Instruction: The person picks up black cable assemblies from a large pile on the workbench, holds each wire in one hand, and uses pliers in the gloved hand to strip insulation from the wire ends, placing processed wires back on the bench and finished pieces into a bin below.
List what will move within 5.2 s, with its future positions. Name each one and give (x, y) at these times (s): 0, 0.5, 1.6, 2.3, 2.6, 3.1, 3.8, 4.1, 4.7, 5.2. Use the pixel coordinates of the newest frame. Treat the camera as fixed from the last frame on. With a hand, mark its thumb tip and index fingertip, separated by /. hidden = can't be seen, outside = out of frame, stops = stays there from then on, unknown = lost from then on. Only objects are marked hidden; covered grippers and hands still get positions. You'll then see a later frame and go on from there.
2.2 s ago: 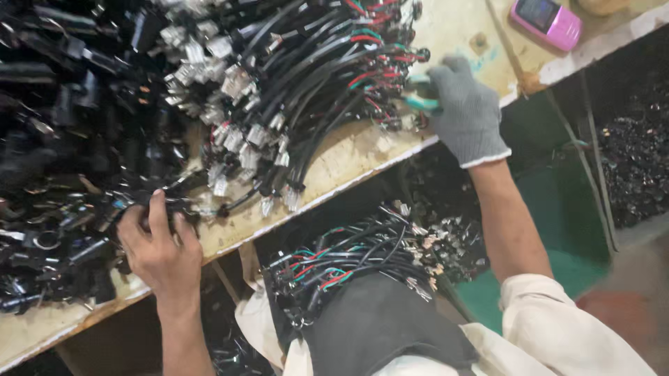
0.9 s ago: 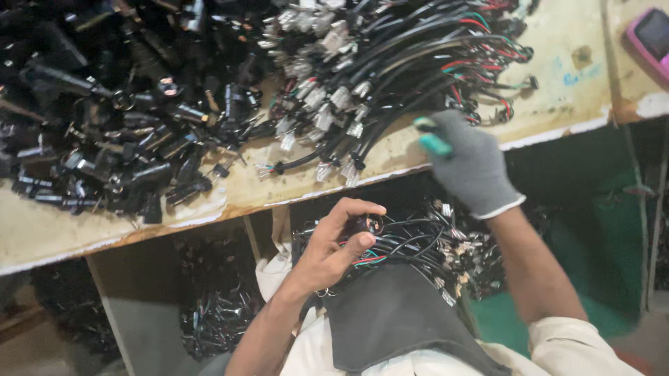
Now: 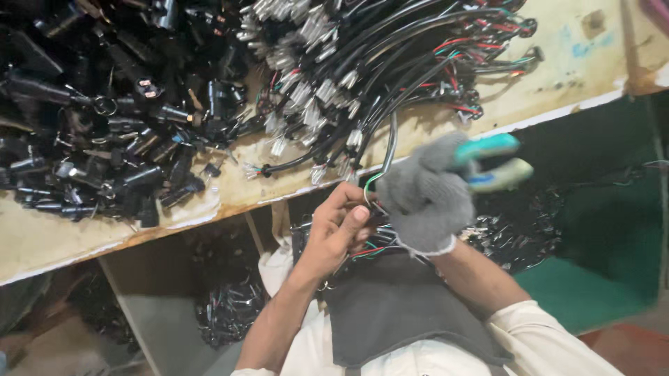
pliers with teal handles: (476, 167) (416, 67) (539, 169) (437, 156) (418, 127) (467, 254) (505, 218) (475, 167) (436, 116) (420, 135)
black ignition lock barrel: (366, 209) (390, 258) (410, 281) hidden hidden hidden hidden hidden hidden hidden
black cable with white connector: (392, 136) (399, 174) (436, 315) hidden hidden hidden hidden hidden hidden hidden
black ignition lock barrel: hidden hidden hidden hidden hidden (353, 230) (365, 234) (365, 231) (318, 238) hidden
black cable with white connector: hidden hidden (385, 81) (379, 118) (389, 107) (358, 113) (308, 198) (307, 202) (413, 192) hidden
left hand: (364, 213)/(373, 206) (410, 280)/(416, 208) (410, 278)/(425, 259) (357, 305)/(360, 292) (259, 131)/(243, 100) (351, 244)/(363, 215) (370, 241)/(365, 220) (369, 245)/(365, 225) (336, 274)/(354, 240) (242, 105)/(201, 81)
right hand: (443, 181)/(437, 193) (380, 92)/(385, 74) (463, 150)/(463, 125) (424, 153)/(437, 135) (420, 132)/(438, 117) (415, 207)/(426, 214) (462, 215)/(464, 219) (415, 196)/(420, 193) (434, 119)/(443, 106) (415, 139)/(426, 122)

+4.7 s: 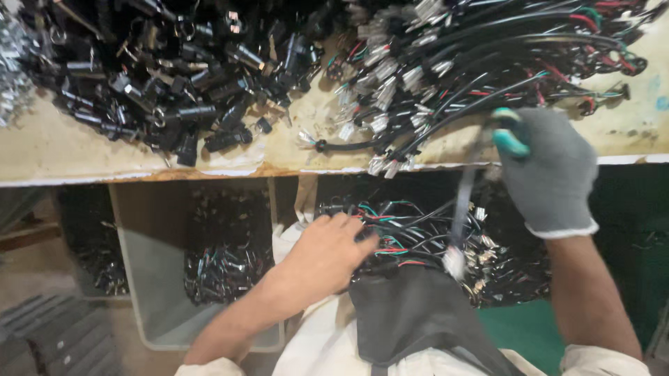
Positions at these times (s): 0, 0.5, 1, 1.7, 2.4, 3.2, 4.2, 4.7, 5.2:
pliers with teal handles: (509, 134) (480, 149) (461, 151) (562, 234) (553, 89) (477, 148) (585, 183) (467, 152) (500, 170)
black ignition lock barrel: hidden hidden (334, 151) (397, 223) (346, 223) hidden hidden hidden hidden
black cable with white connector: hidden (425, 170) (412, 173) (357, 191) (416, 221) hidden hidden hidden hidden
black ignition lock barrel: hidden hidden hidden hidden hidden (335, 160) (413, 218) (356, 230) hidden
black cable with white connector: hidden hidden hidden hidden hidden (414, 155) (459, 151) (425, 231) hidden
black cable with white connector: hidden hidden hidden hidden hidden hidden (400, 161) (400, 161) (417, 165)
left hand: (360, 265)/(387, 236) (320, 69)/(290, 31) (347, 163)/(347, 130) (408, 224)/(418, 209) (361, 254)/(380, 215) (360, 171)/(333, 136) (427, 235)/(434, 202) (385, 261)/(391, 218) (321, 52)/(300, 24)
right hand: (506, 136)/(521, 126) (474, 152)/(491, 138) (467, 153)/(475, 129) (478, 218)/(484, 211) (553, 94)/(574, 83) (474, 149)/(491, 133) (513, 185)/(519, 167) (479, 148)/(483, 123) (507, 175)/(506, 152)

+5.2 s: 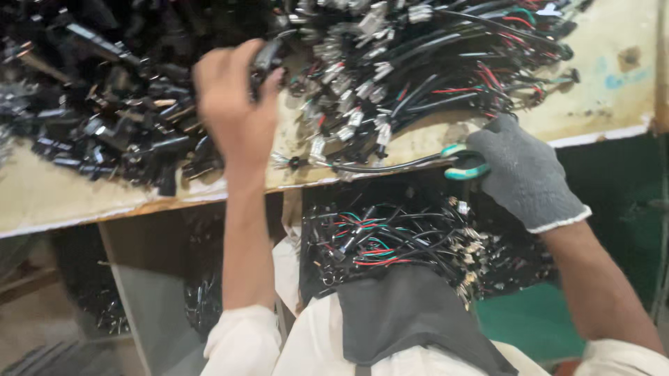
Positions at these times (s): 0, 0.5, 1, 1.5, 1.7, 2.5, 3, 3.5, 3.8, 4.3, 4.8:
pliers with teal handles: (466, 163) (427, 142) (409, 275) (412, 246) (439, 209) (608, 262) (529, 156) (535, 148) (475, 139) (488, 145) (481, 195)
black ignition lock barrel: (263, 63) (371, 224) (375, 223) (374, 222) (387, 227) (379, 244) (366, 240) hidden hidden hidden hidden
black cable with white connector: (392, 167) (366, 179) (341, 216) (350, 203) (351, 194) (337, 223) (327, 235) hidden hidden hidden hidden
black ignition lock barrel: hidden hidden hidden hidden hidden hidden hidden hidden (261, 72) (237, 61) (367, 219)
black cable with white connector: hidden hidden hidden hidden hidden hidden hidden hidden (442, 64) (432, 78) (426, 102)
left hand: (279, 73)/(255, 51) (392, 228)/(397, 230) (393, 231)/(401, 212) (390, 223)/(398, 213) (396, 231)/(393, 209) (397, 253)/(400, 231) (372, 259)/(387, 214) (294, 122)/(273, 93) (294, 83)/(267, 75) (252, 74)/(238, 49) (369, 225)/(375, 215)
right hand: (474, 166)/(469, 145) (437, 149)/(445, 128) (417, 249)/(406, 238) (406, 245)/(397, 221) (406, 226)/(407, 211) (491, 245)/(496, 245) (532, 139)/(520, 136) (529, 130)/(532, 120) (478, 145)/(494, 130) (484, 142)/(498, 130) (433, 213)/(429, 202)

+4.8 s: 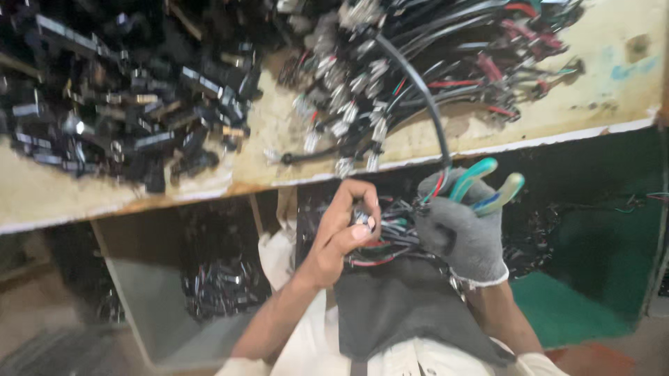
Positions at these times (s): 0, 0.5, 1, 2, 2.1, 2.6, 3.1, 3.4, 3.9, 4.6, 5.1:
pliers with teal handles: (479, 191) (401, 266) (485, 203) (487, 91) (501, 119) (425, 129) (454, 121) (435, 137) (498, 123) (401, 248) (555, 210)
black cable with white connector: (423, 94) (333, 178) (322, 187) hidden hidden hidden hidden hidden hidden hidden hidden
black ignition lock barrel: hidden hidden hidden hidden hidden hidden (232, 77) (341, 43) (346, 184) (376, 214) (384, 221)
black cable with white connector: hidden hidden hidden hidden hidden (459, 81) (455, 75) (454, 83) (456, 81) (428, 137) (431, 145)
left hand: (364, 223)/(370, 212) (362, 216)/(378, 200) (367, 215)/(377, 204) (254, 85)/(234, 72) (258, 88)/(237, 73) (347, 211)/(362, 214) (254, 95)/(220, 67) (364, 48)/(342, 26) (369, 198)/(369, 165) (393, 224)/(394, 198) (402, 236)/(403, 202)
right hand: (429, 210)/(426, 198) (392, 230)/(383, 216) (435, 203)/(433, 203) (503, 110)/(506, 97) (492, 112)/(495, 100) (431, 137)/(444, 121) (441, 132)/(447, 106) (423, 143)/(442, 116) (459, 139)/(463, 134) (404, 231)/(401, 214) (467, 207)/(471, 197)

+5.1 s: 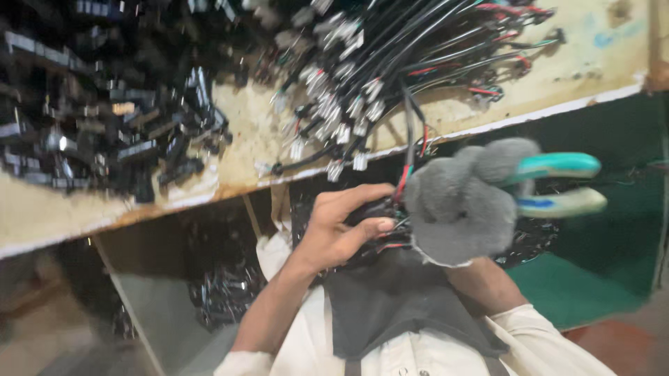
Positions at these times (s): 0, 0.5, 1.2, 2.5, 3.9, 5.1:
pliers with teal handles: (533, 186) (430, 17) (457, 107) (415, 198) (447, 52) (438, 250)
black ignition lock barrel: (371, 212) (460, 304) hidden hidden hidden hidden
black cable with white connector: (409, 131) (461, 177) hidden hidden hidden hidden
black ignition lock barrel: hidden hidden (203, 39) (356, 207) (343, 221) hidden
black cable with white connector: hidden hidden (412, 66) (383, 125) (406, 214) hidden
black ignition lock barrel: hidden hidden hidden (241, 93) (241, 93) (365, 212)
left hand: (390, 225)/(388, 191) (446, 308)/(482, 237) (238, 74)/(233, 50) (369, 208)/(373, 187) (370, 248)/(384, 209) (376, 218)/(386, 197)
right hand: (446, 190)/(450, 179) (408, 41)/(413, 34) (457, 105)/(471, 89) (380, 205)/(379, 194) (421, 70)/(428, 46) (414, 226)/(403, 200)

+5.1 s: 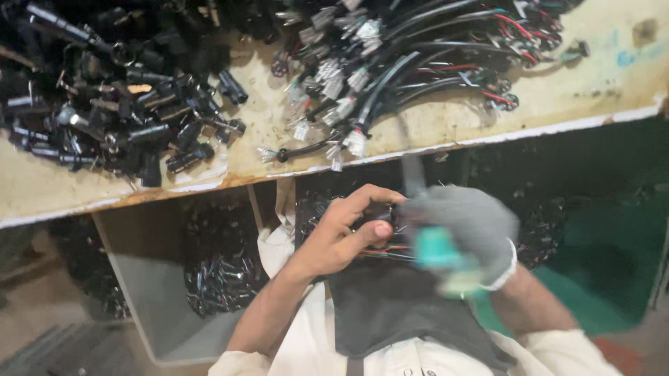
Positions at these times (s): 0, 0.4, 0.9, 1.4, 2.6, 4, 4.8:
pliers with teal handles: (443, 259) (591, 230) (416, 65) (514, 47) (386, 260) (370, 197) (476, 103)
black ignition lock barrel: (374, 215) (368, 221) (414, 304) hidden hidden hidden hidden
black cable with white connector: (408, 151) (386, 146) (412, 215) hidden hidden hidden hidden
black ignition lock barrel: hidden hidden hidden hidden hidden (222, 104) (237, 101)
left hand: (385, 223)/(397, 202) (382, 237)/(381, 206) (410, 295)/(441, 222) (341, 207)/(330, 173) (371, 207)/(379, 189) (251, 110)/(238, 92) (260, 121)/(254, 97)
right hand: (421, 233)/(412, 206) (460, 220)/(468, 214) (374, 92)/(379, 85) (496, 69)/(515, 72) (389, 213)/(386, 208) (394, 198)/(388, 188) (466, 123)/(480, 107)

